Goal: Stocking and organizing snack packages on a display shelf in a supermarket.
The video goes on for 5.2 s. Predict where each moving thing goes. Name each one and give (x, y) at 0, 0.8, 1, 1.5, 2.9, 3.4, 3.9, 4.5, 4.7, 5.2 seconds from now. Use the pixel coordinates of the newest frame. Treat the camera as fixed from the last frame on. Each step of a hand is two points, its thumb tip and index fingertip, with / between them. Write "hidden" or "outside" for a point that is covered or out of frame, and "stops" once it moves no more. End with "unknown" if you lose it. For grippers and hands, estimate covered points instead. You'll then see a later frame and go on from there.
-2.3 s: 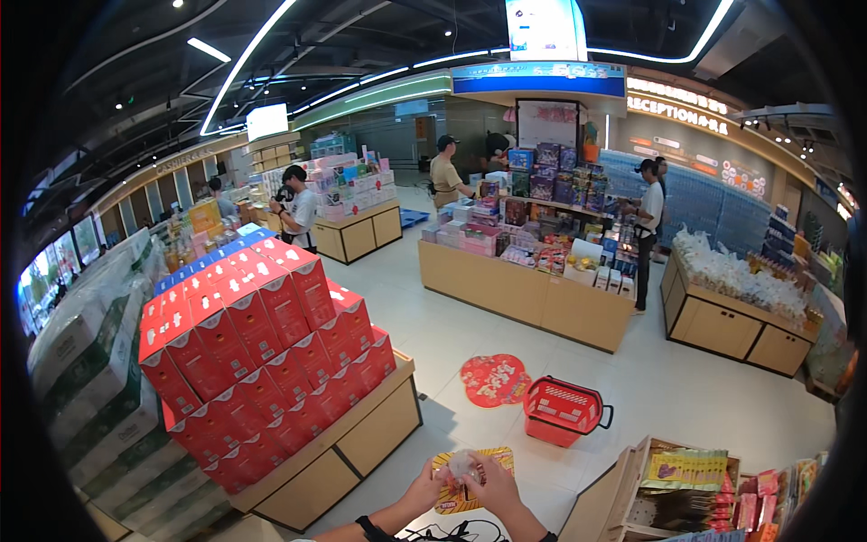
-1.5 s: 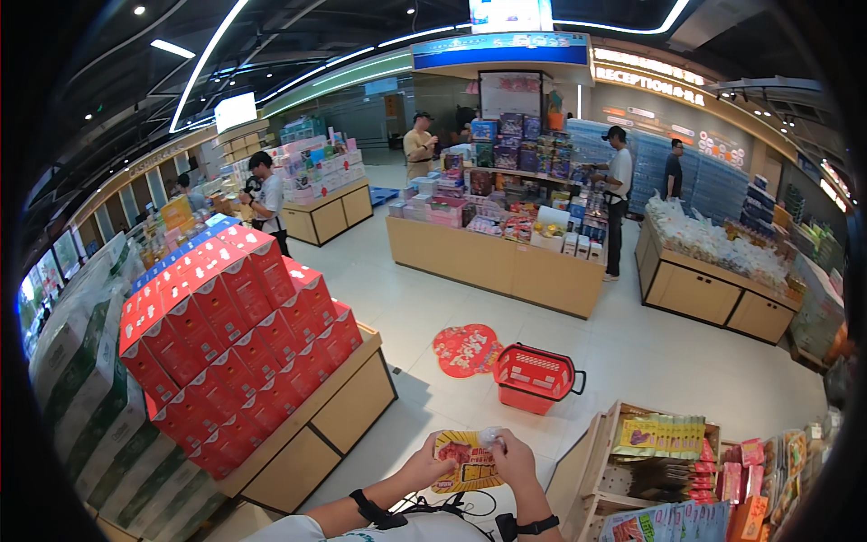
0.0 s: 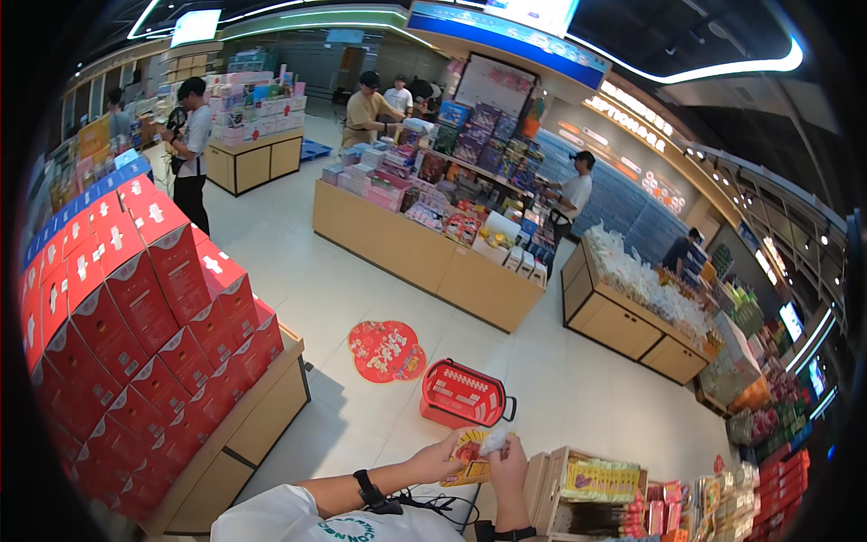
yellow snack tray package: (467, 457) (451, 428) (459, 426) (451, 427) (453, 450) (436, 425) (443, 441) (423, 409) (413, 418) (382, 411)
crumpled white plastic wipe: (494, 442) (479, 425) (449, 443) (422, 445) (502, 418) (509, 417) (517, 424) (429, 450) (429, 431) (408, 437)
left hand: (466, 461)/(468, 427) (439, 433)/(435, 405) (442, 425)/(441, 408) (416, 417)/(419, 405) (448, 431)/(445, 411) (402, 410)/(405, 399) (410, 421)/(413, 409) (395, 413)/(416, 413) (396, 423)/(414, 428) (374, 402)/(406, 405)
right hand: (496, 448)/(502, 439) (474, 430)/(486, 419) (448, 439)/(454, 427) (410, 450)/(418, 435) (494, 423)/(501, 410) (501, 421)/(509, 407) (513, 428)/(517, 416) (431, 458)/(426, 444) (430, 437)/(432, 422) (408, 445)/(410, 428)

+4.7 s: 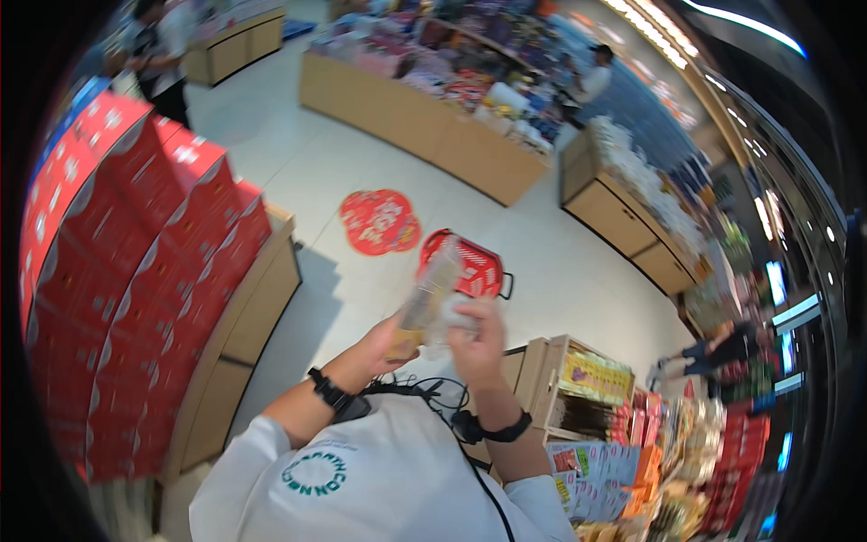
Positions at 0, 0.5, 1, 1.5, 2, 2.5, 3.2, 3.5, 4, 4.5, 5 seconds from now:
yellow snack tray package: (427, 301) (392, 293) (412, 297) (464, 305) (430, 301) (437, 333) (412, 321) (433, 342) (432, 315) (445, 315) (429, 311)
crumpled white plastic wipe: (454, 320) (423, 323) (441, 313) (455, 316) (469, 318) (483, 320) (452, 330) (493, 307) (480, 297) (467, 287) (454, 278)
left hand: (408, 307)/(427, 312) (384, 283)/(419, 286) (370, 282)/(423, 279) (402, 288)/(450, 305) (413, 293)/(425, 293) (421, 307)/(438, 308) (397, 300)/(405, 295) (419, 312)/(433, 311) (409, 287)/(430, 289) (423, 286)/(422, 267) (411, 279)/(446, 286)
right hand: (454, 327)/(458, 309) (424, 333)/(426, 314) (447, 316)/(453, 301) (432, 312)/(435, 301) (434, 322)/(435, 315) (488, 324)/(493, 311) (456, 333)/(460, 318) (497, 301)/(495, 290) (424, 366)/(417, 341) (474, 307)/(475, 295) (447, 299)/(453, 281)

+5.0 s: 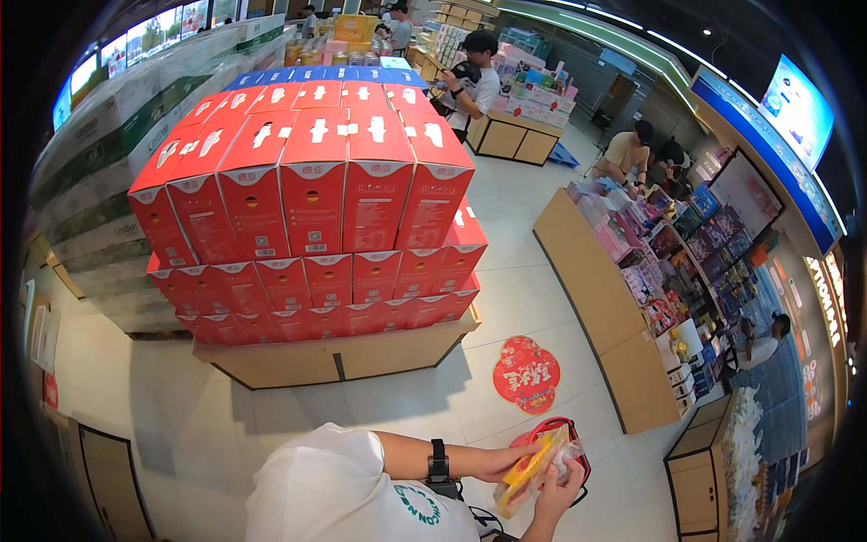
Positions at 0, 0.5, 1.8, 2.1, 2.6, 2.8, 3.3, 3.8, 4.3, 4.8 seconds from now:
yellow snack tray package: (530, 470) (519, 467) (530, 514) outside outside outside hidden hidden outside outside
crumpled white plastic wipe: (565, 461) (518, 464) outside outside outside outside outside outside outside outside
left hand: (539, 441)/(555, 462) (534, 433)/(550, 455) (538, 497)/(541, 524) outside outside outside outside outside outside outside
right hand: (548, 471)/(562, 462) (515, 477)/(521, 463) outside outside outside outside outside outside outside outside

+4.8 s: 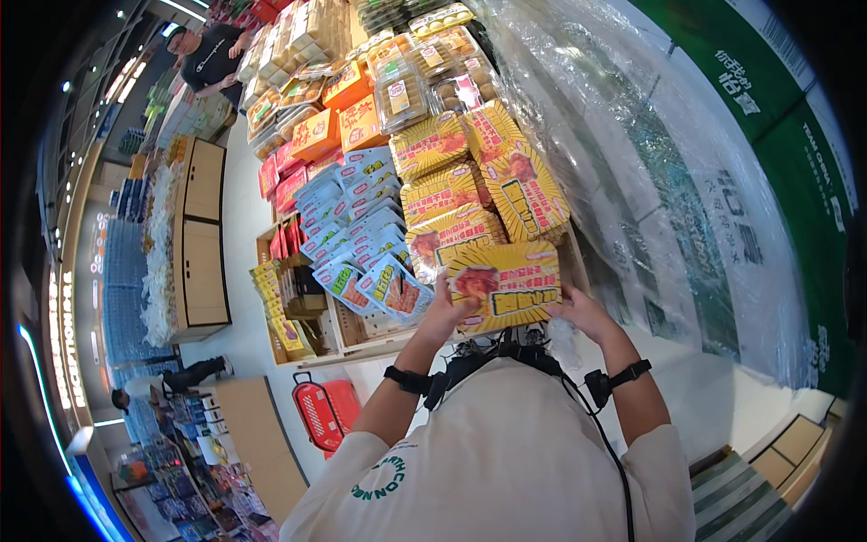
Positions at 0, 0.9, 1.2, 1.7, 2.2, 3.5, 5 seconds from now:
yellow snack tray package: (503, 286) (554, 281) (559, 282) (561, 277) (561, 277) (561, 277) hidden
yellow snack tray package: (484, 303) (484, 303) (484, 303) (484, 303) (489, 299) (498, 300) outside
crumpled white plastic wipe: (562, 335) (587, 319) (591, 321) (594, 305) (597, 319) (608, 355) outside
left hand: (474, 299)/(461, 270) (531, 297)/(528, 296) (536, 292)/(531, 296) (547, 300)/(544, 292) (463, 316)/(452, 313) (477, 314)/(467, 311) outside
right hand: (547, 311)/(550, 283) (583, 294)/(594, 287) (585, 300)/(600, 296) (586, 299)/(596, 295) (593, 318)/(600, 309) (608, 346)/(610, 327) outside

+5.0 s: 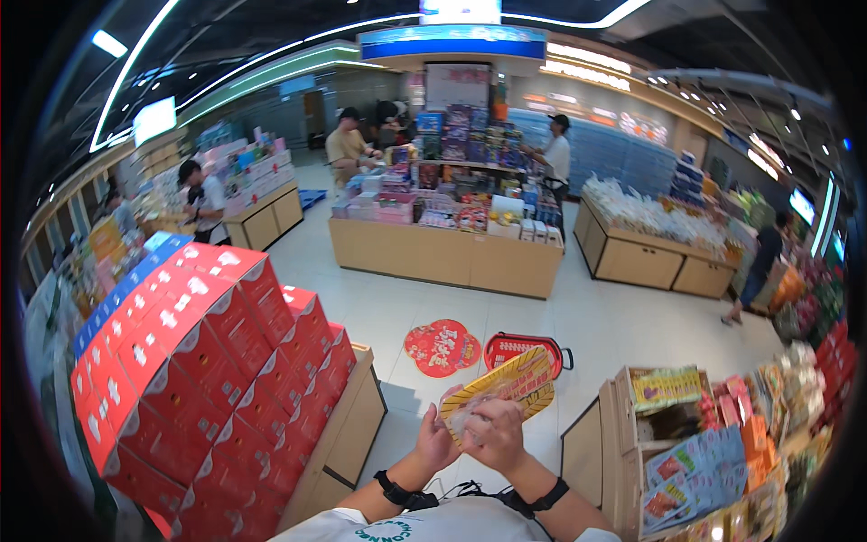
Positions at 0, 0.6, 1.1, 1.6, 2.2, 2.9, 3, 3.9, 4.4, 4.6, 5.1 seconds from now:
yellow snack tray package: (501, 389) (496, 417) (508, 458) outside outside hidden hidden outside outside outside (502, 451)
crumpled white plastic wipe: (465, 420) (483, 432) (513, 495) outside outside hidden hidden outside outside (400, 515) (522, 388)
left hand: (433, 404)/(463, 387) (457, 421)/(493, 414) (475, 464)/(511, 450) outside/(428, 532) outside unknown
right hand: (465, 431)/(470, 423) (486, 445)/(480, 435) (519, 499)/(511, 490) outside outside unknown

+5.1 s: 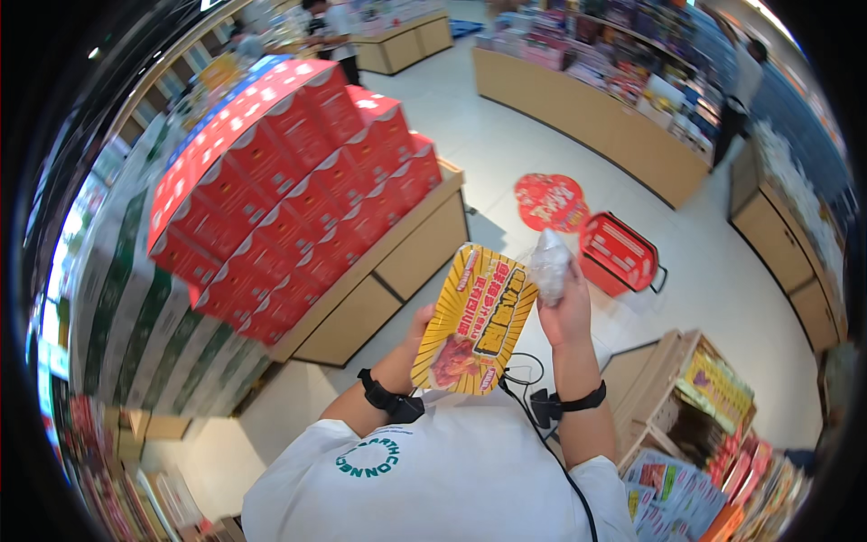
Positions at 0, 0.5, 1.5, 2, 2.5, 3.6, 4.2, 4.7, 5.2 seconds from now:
yellow snack tray package: (474, 320) (523, 261) (501, 169) (497, 165) (532, 182) (585, 206) (552, 184) (583, 199) (589, 209)
crumpled white plastic wipe: (549, 266) (609, 257) (487, 191) (513, 191) (550, 188) (585, 216) (572, 212) (589, 219) (570, 225)
left hand: (432, 302)/(486, 303) (487, 230)/(535, 257) (474, 150)/(512, 157) (467, 152)/(502, 147) (498, 164)/(534, 162) (565, 187)/(586, 198) (535, 170)/(560, 174) (575, 192)/(579, 197) (563, 195)/(587, 217)
right hand: (557, 269)/(550, 245) (621, 263)/(630, 250) (482, 205)/(488, 193) (511, 206)/(512, 196) (547, 203)/(550, 195) (581, 218)/(583, 211) (568, 215)/(571, 210) (586, 226)/(593, 218) (566, 232)/(574, 222)

